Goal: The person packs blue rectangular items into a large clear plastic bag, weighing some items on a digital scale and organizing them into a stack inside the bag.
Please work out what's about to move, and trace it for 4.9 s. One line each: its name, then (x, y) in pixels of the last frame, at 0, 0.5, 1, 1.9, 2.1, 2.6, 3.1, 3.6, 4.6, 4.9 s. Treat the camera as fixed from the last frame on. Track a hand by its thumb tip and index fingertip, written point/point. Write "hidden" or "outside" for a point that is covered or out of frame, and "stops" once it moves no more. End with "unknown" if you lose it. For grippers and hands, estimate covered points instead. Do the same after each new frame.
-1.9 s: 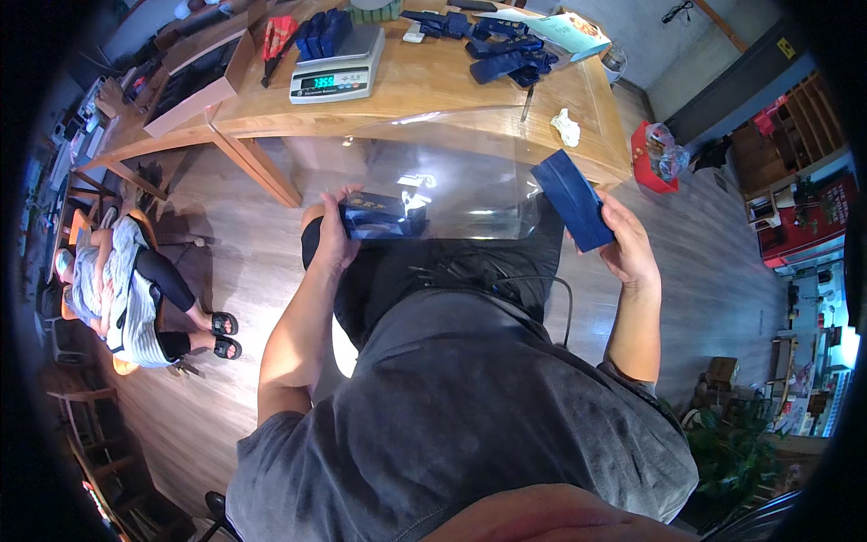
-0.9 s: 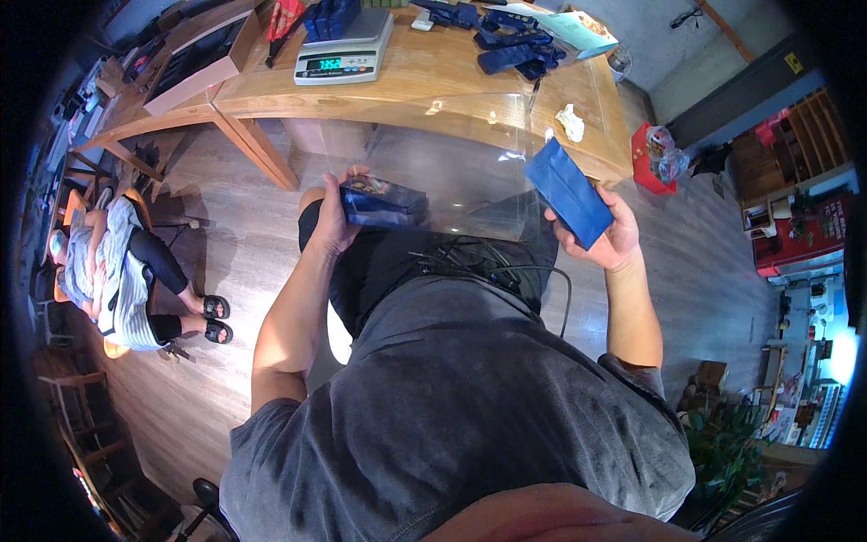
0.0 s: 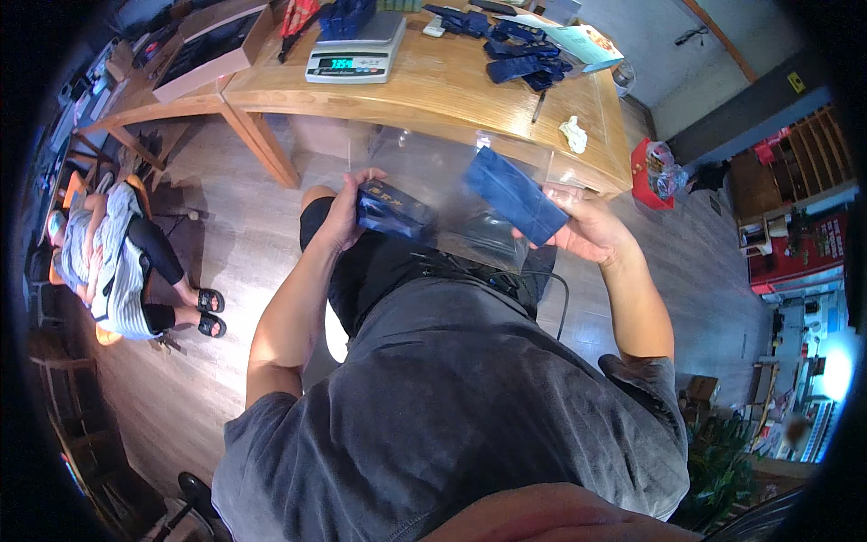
large clear plastic bag: (454, 194) (452, 210) (463, 194) (468, 197) (469, 196) (464, 191) (441, 173) (440, 157) (384, 121) (383, 117)
stack of blue packets: (396, 214) (403, 216) (415, 224) (420, 225) (420, 225) (423, 232) (400, 210) (395, 198) (365, 198) (363, 204)
blue packet with gold lettering: (515, 196) (449, 214) (418, 205) (423, 206) (424, 206) (425, 215) (399, 194) (395, 183) (360, 180) (359, 186)
left hand: (344, 171)/(384, 176) (355, 173)/(398, 178) (384, 171)/(409, 176) (367, 167)/(413, 184) (360, 164)/(413, 184) (403, 192)/(415, 186) (375, 171)/(394, 170) (357, 166)/(376, 163) (312, 185)/(336, 177) (313, 191)/(338, 183)
right hand: (551, 188)/(520, 190) (492, 228)/(468, 197) (459, 227)/(427, 197) (461, 243)/(428, 196) (464, 244)/(428, 200) (467, 246)/(421, 201) (515, 185)/(486, 137) (549, 142)/(536, 133) (425, 49)/(418, 50) (422, 45)/(414, 50)

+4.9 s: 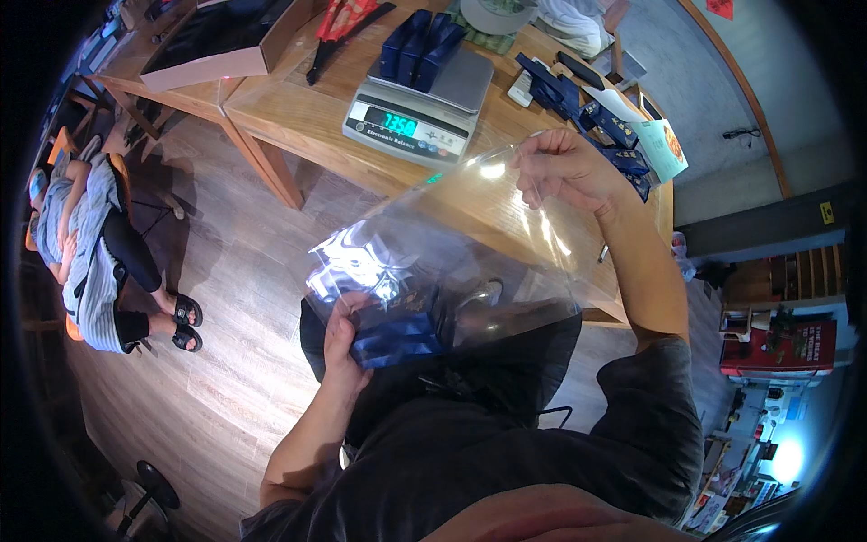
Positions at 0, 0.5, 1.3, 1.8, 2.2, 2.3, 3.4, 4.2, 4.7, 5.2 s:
large clear plastic bag: (447, 251) (438, 243) (393, 230) (440, 253) (489, 305) (494, 312) (516, 348) (508, 357) (510, 366) (538, 349)
stack of blue packets: (397, 344) (396, 335) (387, 320) (404, 332) (425, 355) (432, 360) (473, 390) (464, 392) (466, 394) (458, 387)
blue packet with gold lettering: (394, 318) (387, 310) (375, 295) (398, 305) (430, 329) (438, 334) (481, 371) (471, 375) (475, 375) (465, 370)
blue packet with gold lettering: (436, 56) (436, 56) (432, 60) (631, 173) (664, 335) (664, 349) (640, 417) (611, 408) (584, 424) (618, 426)
left hand: (337, 322)/(365, 296) (338, 321)/(356, 286) (329, 308)/(344, 287) (346, 312)/(366, 286) (372, 325)/(393, 296) (383, 333)/(402, 305) (397, 356)/(452, 328) (402, 345)/(455, 336) (409, 352)/(452, 333) (399, 340)/(450, 333)
right hand: (530, 162)/(514, 159) (566, 144)/(545, 129) (466, 85)/(458, 67) (643, 157)/(646, 125) (676, 313)/(676, 284) (677, 323)/(677, 294) (700, 379)/(677, 365) (623, 418)/(621, 358) (609, 411)/(623, 371) (640, 405)/(665, 358)

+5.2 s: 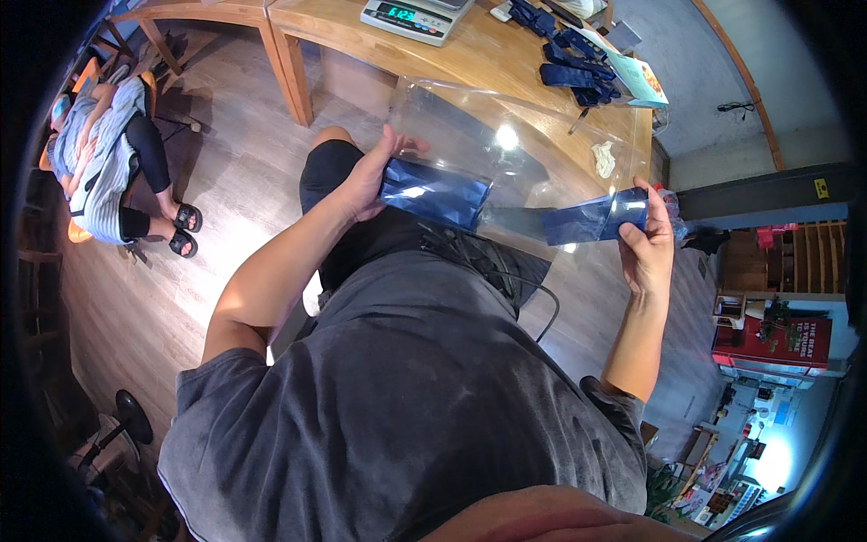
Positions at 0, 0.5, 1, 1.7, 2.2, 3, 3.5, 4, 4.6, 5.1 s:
large clear plastic bag: (508, 160) (483, 181) (507, 184) (514, 186) (513, 195) (511, 184) (480, 139) (438, 113) (419, 107) (435, 118)
stack of blue packets: (433, 196) (438, 189) (442, 212) (440, 212) (449, 220) (443, 224) (416, 185) (389, 165) stops
blue packet with gold lettering: (440, 178) (444, 169) (449, 194) (449, 192) hidden hidden hidden hidden hidden hidden
blue packet with gold lettering: (595, 218) (584, 206) (553, 215) (563, 227) (467, 195) (452, 195) (420, 153) (385, 137) stops
blue packet with gold lettering: hidden hidden hidden hidden hidden hidden hidden outside outside (564, 11)
left hand: (384, 123)/(429, 149) (409, 131)/(438, 171) (423, 153)/(444, 164) (418, 151)/(443, 164) (425, 164)/(451, 165) (432, 179)/(450, 153) (388, 145)/(408, 127) (349, 134)/(368, 125) (351, 133)/(364, 124) (355, 131)/(374, 124)
right hand: (619, 224)/(635, 181) (612, 198)/(606, 181) (577, 213)/(574, 181) (590, 211)/(552, 174) (506, 199)/(484, 184) (503, 230)/(471, 192) (505, 186)/(479, 133) (547, 2)/outside outside (585, 18)/outside

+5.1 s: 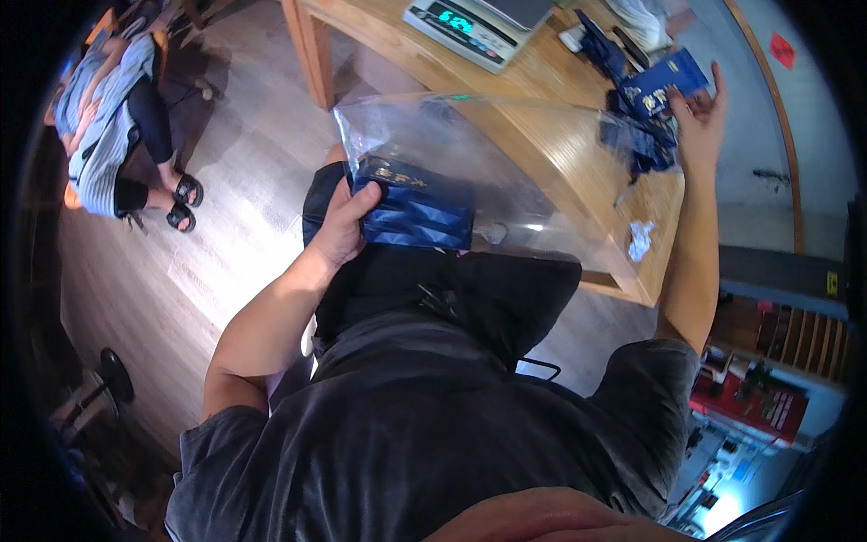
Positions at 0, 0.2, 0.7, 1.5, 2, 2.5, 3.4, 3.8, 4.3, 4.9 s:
large clear plastic bag: (474, 176) (486, 194) (505, 232) (508, 218) (503, 216) (504, 219) (497, 243) (498, 247) (506, 238) (513, 243)
stack of blue packets: (415, 224) (415, 233) (426, 252) (423, 241) (423, 239) (423, 237) (417, 244) (422, 250) (428, 246) (437, 253)
blue packet with gold lettering: (413, 186) (421, 196) (441, 226) (441, 210) (438, 214) (440, 210) (437, 217) (440, 224) hidden hidden
blue packet with gold lettering: (664, 84) (689, 221) (598, 327) (651, 345) (631, 350) (638, 357) (594, 382) (550, 344) (503, 320) (468, 299)
left hand: (374, 183)/(399, 162) (378, 189)/(401, 166) (404, 207)/(421, 190) (397, 194)/(421, 186) (397, 190)/(417, 179) (396, 186)/(426, 190) (399, 188)/(425, 203) (413, 199)/(433, 207) (417, 195)/(436, 201) (423, 205)/(444, 205)
right hand: (676, 88)/(698, 66) (717, 208)/(722, 186) (627, 287)/(604, 281) (650, 324)/(640, 306) (602, 346)/(648, 309) (603, 350)/(649, 304) (591, 369)/(597, 345) (552, 339)/(558, 305) (527, 323)/(532, 270) (527, 314)/(518, 278)

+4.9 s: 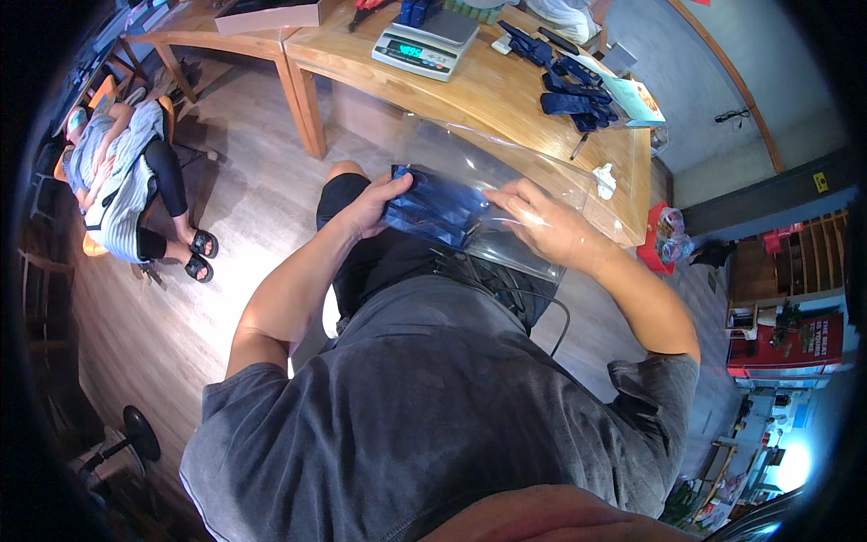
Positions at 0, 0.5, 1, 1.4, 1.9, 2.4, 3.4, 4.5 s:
large clear plastic bag: (488, 194) (486, 196) (474, 185) (453, 157) (427, 144) (415, 149) (459, 173) (469, 186)
stack of blue packets: (429, 217) (429, 220) (412, 205) (403, 198) (391, 192) (397, 193) (405, 212) (407, 214)
blue packet with gold lettering: (447, 194) (438, 189) (417, 173) (400, 165) (380, 161) (385, 165) (407, 180) (414, 183)
blue packet with gold lettering: hidden hidden hidden (420, 9) (420, 9) (419, 10) (607, 158) (589, 203)
left hand: (410, 174)/(428, 181) (395, 156)/(425, 164) (376, 145)/(406, 158) (357, 148)/(379, 151) (339, 159)/(358, 156) (348, 165)/(356, 161) (353, 156)/(382, 160) (375, 149)/(410, 167)
right hand: (509, 230)/(489, 194) (518, 222)/(484, 197) (550, 213)/(524, 181) (586, 152)/(581, 136) (490, 13)/outside (445, 10)/outside (647, 161)/(641, 165) (618, 219)/(613, 213)

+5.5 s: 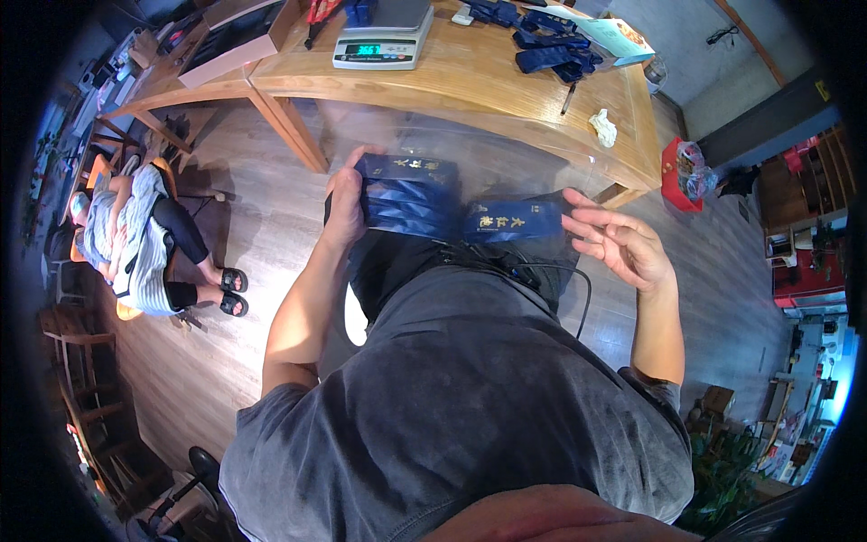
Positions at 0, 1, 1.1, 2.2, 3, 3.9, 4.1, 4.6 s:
large clear plastic bag: (467, 183) (478, 193) (479, 192) (501, 173) (500, 178) (485, 183) (466, 154) (434, 143)
stack of blue packets: (405, 217) (419, 224) (420, 223) (437, 222) (416, 215) (439, 230) (416, 203) (403, 198)
blue packet with gold lettering: (408, 172) (424, 186) (426, 182) hidden hidden hidden hidden hidden
blue packet with gold lettering: (515, 220) (508, 214) (523, 167) (477, 172) (431, 159) (431, 175) (393, 146) (379, 150)
left hand: (346, 167)/(383, 153) (368, 161)/(404, 161) (369, 160)/(406, 161) (388, 186)/(409, 153) (362, 186)/(389, 143) (388, 180)/(411, 146) (353, 154)/(391, 147) (341, 168)/(362, 158)
right hand: (611, 227)/(578, 212) (585, 221)/(553, 199) (605, 210)/(574, 175) (696, 170)/(561, 153) (640, 213)/(614, 222) (544, 193)/(512, 173) (610, 162)/(578, 144) outside

